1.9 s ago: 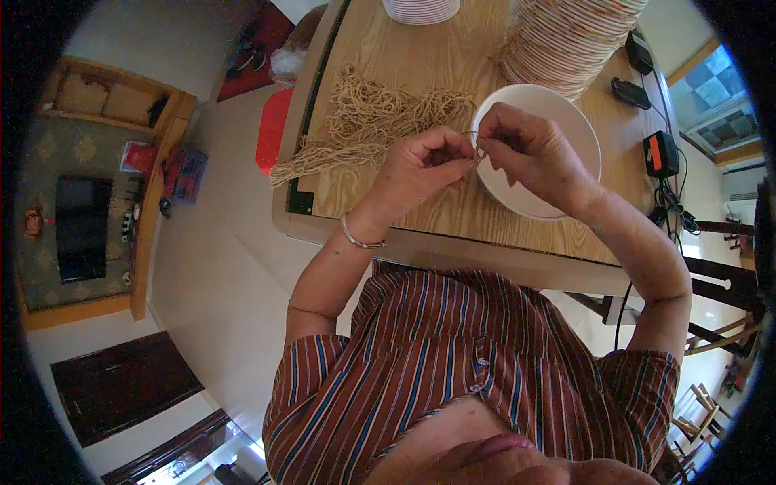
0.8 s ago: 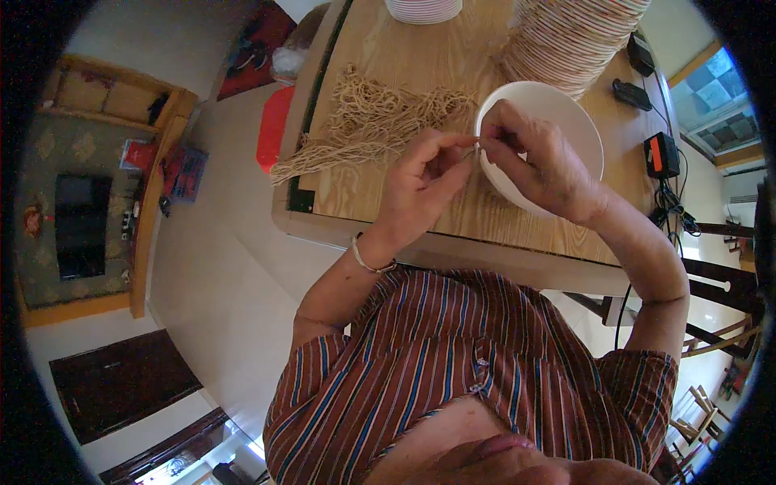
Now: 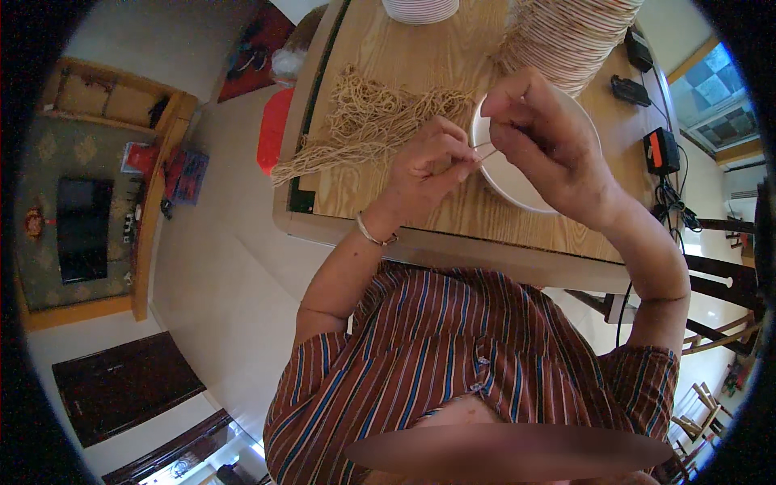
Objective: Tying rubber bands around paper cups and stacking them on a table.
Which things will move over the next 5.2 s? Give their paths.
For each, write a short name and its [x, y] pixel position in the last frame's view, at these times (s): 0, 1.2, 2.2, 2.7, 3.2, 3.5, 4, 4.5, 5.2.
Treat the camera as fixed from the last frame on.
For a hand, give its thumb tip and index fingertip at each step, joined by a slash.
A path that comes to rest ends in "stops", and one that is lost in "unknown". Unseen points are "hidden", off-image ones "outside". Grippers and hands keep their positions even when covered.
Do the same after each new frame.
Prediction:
white paper cup: [536, 148] [496, 152] stops
tan elastic string: [486, 152] [562, 117] [460, 127] [456, 120] [462, 125] [463, 122] [459, 110] stops
left hand: [471, 166]/[470, 156] [459, 185]/[471, 172] [442, 133]/[459, 124] [410, 81]/[429, 129] [443, 111]/[444, 134] [448, 116]/[446, 123] [446, 107]/[441, 107] [446, 114]/[442, 111] [448, 115]/[448, 108]
right hand: [499, 133]/[487, 106] [566, 37]/[558, 26] [473, 143]/[471, 149] [480, 133]/[480, 145] [482, 137]/[482, 141] [480, 134]/[485, 129] [479, 125]/[471, 95] [464, 122]/[472, 118] [470, 118]/[475, 113]

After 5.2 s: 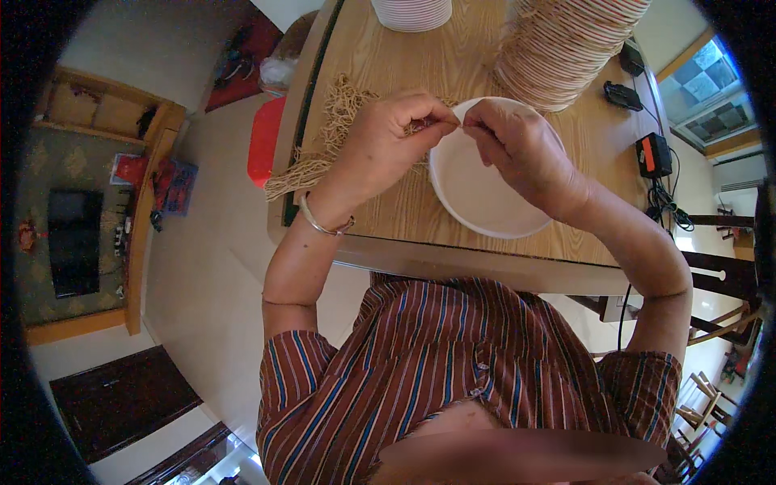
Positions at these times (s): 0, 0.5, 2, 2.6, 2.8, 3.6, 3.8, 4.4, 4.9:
white paper cup: [497, 167] [498, 166] [506, 175] stops
tan elastic string: [461, 126] [457, 126] [460, 140] [459, 140] [457, 141] [454, 142] [452, 143] [434, 124] [445, 113]
left hand: [449, 129]/[449, 122] [437, 123]/[436, 118] [439, 139]/[446, 129] [438, 142]/[447, 131] [438, 146]/[446, 134] [443, 144]/[440, 137] [429, 138]/[426, 135] [417, 118]/[411, 109] [435, 121]/[429, 110]
right hand: [470, 132]/[475, 127] [473, 134]/[480, 130] [473, 146]/[480, 149] [469, 144]/[478, 149] [469, 144]/[476, 148] [460, 146]/[469, 144] [463, 149]/[467, 141] [472, 148]/[456, 126] [469, 146]/[467, 131]

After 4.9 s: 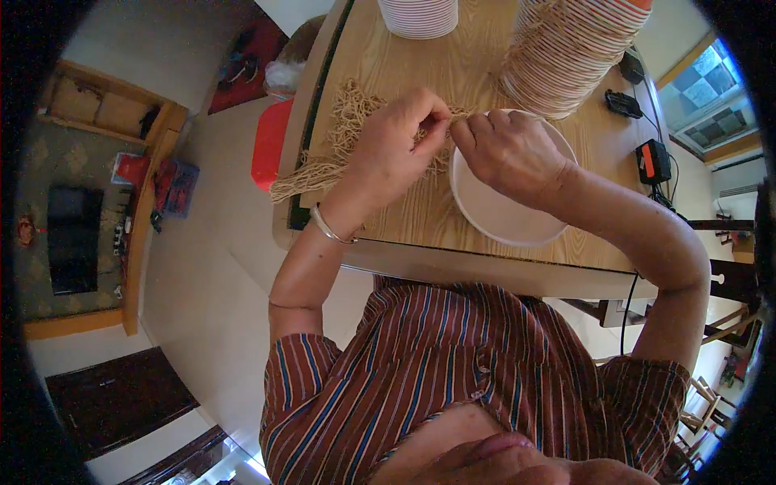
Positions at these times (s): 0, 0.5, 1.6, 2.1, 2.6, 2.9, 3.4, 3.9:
white paper cup: [514, 178] [520, 188] [523, 196] stops
tan elastic string: [453, 118] [468, 139] [515, 208] [516, 204] [521, 195] stops
left hand: [444, 125]/[438, 115] [462, 168]/[453, 151] [462, 168]/[459, 160] [465, 146]/[463, 139] [462, 143]/[464, 135] [463, 141]/[467, 135] [467, 142]/[467, 136] [466, 152]/[467, 142]
right hand: [476, 151]/[474, 136] [476, 140]/[483, 155] [484, 147]/[486, 153] [482, 150]/[485, 148] stops

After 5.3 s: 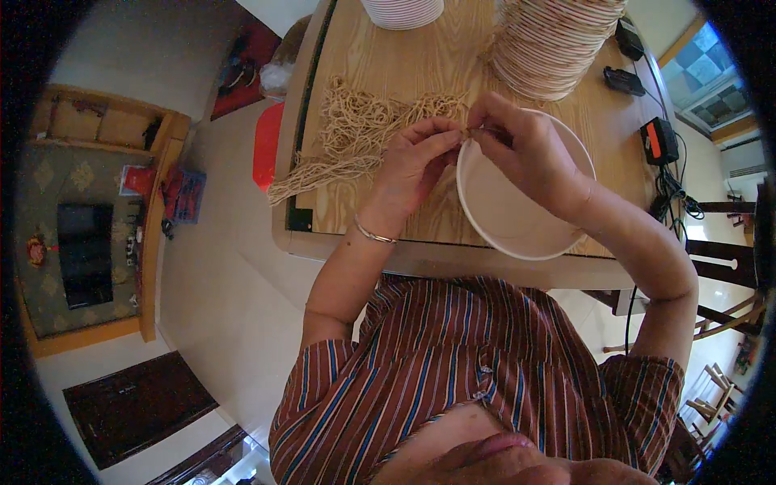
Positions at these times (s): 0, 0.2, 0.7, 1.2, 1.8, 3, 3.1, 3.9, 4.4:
tan elastic string: [468, 133] [467, 133] [465, 134] [515, 189] [517, 189] [521, 197] [521, 197] [469, 136] [463, 136]
right hand: [478, 134]/[481, 126] [480, 142]/[482, 127] [487, 159]/[479, 132] [479, 136]/[477, 133] [469, 137]/[471, 135] [470, 142]/[475, 146] [471, 142]/[475, 146] [482, 148]/[485, 135] [473, 139]/[480, 130]

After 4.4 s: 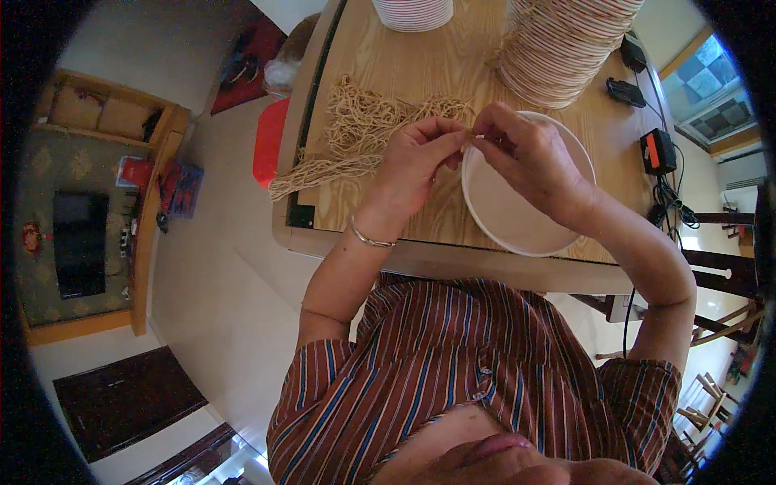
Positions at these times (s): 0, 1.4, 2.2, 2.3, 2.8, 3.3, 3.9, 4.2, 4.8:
tan elastic string: [470, 138] [527, 198] [528, 198] [528, 194] [525, 196] [518, 191] [518, 191] [522, 194] [525, 200]
left hand: [460, 132]/[463, 131] [475, 149]/[470, 139] [461, 143]/[459, 136] [460, 141]/[456, 134] [463, 143]/[462, 133] [451, 135]/[453, 123] [455, 136]/[456, 131] stops

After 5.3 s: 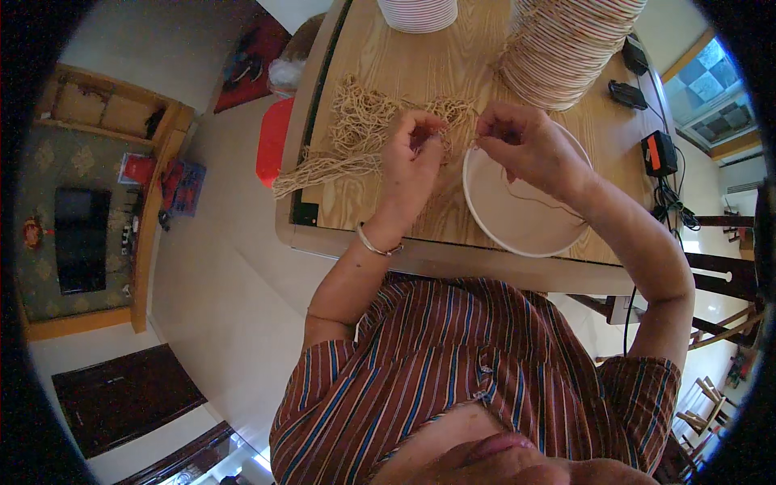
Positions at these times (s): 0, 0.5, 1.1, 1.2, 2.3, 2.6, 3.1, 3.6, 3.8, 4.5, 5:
tan elastic string: [529, 199] [518, 192] [525, 200] [520, 194] [526, 200] [526, 206] [526, 201] [516, 191] [521, 196] [517, 200] [526, 215]
left hand: [440, 136]/[438, 124] [463, 149]/[460, 137] [455, 150]/[458, 143] [450, 139]/[452, 132] [454, 144]/[452, 137] [447, 140]/[452, 134] [459, 149]/[456, 137] [448, 136]/[446, 131] [461, 150]/[459, 140] [451, 143]/[453, 140] [438, 136]/[441, 131]
right hand: [480, 142]/[479, 141] [481, 150]/[484, 139] [480, 149]/[486, 139] [480, 150]/[486, 140] [469, 145]/[469, 143] [474, 150]/[474, 146] [477, 154]/[479, 148] [481, 154]/[485, 144] [482, 152]/[485, 143] [487, 166]/[492, 154] [479, 171]/[481, 176]

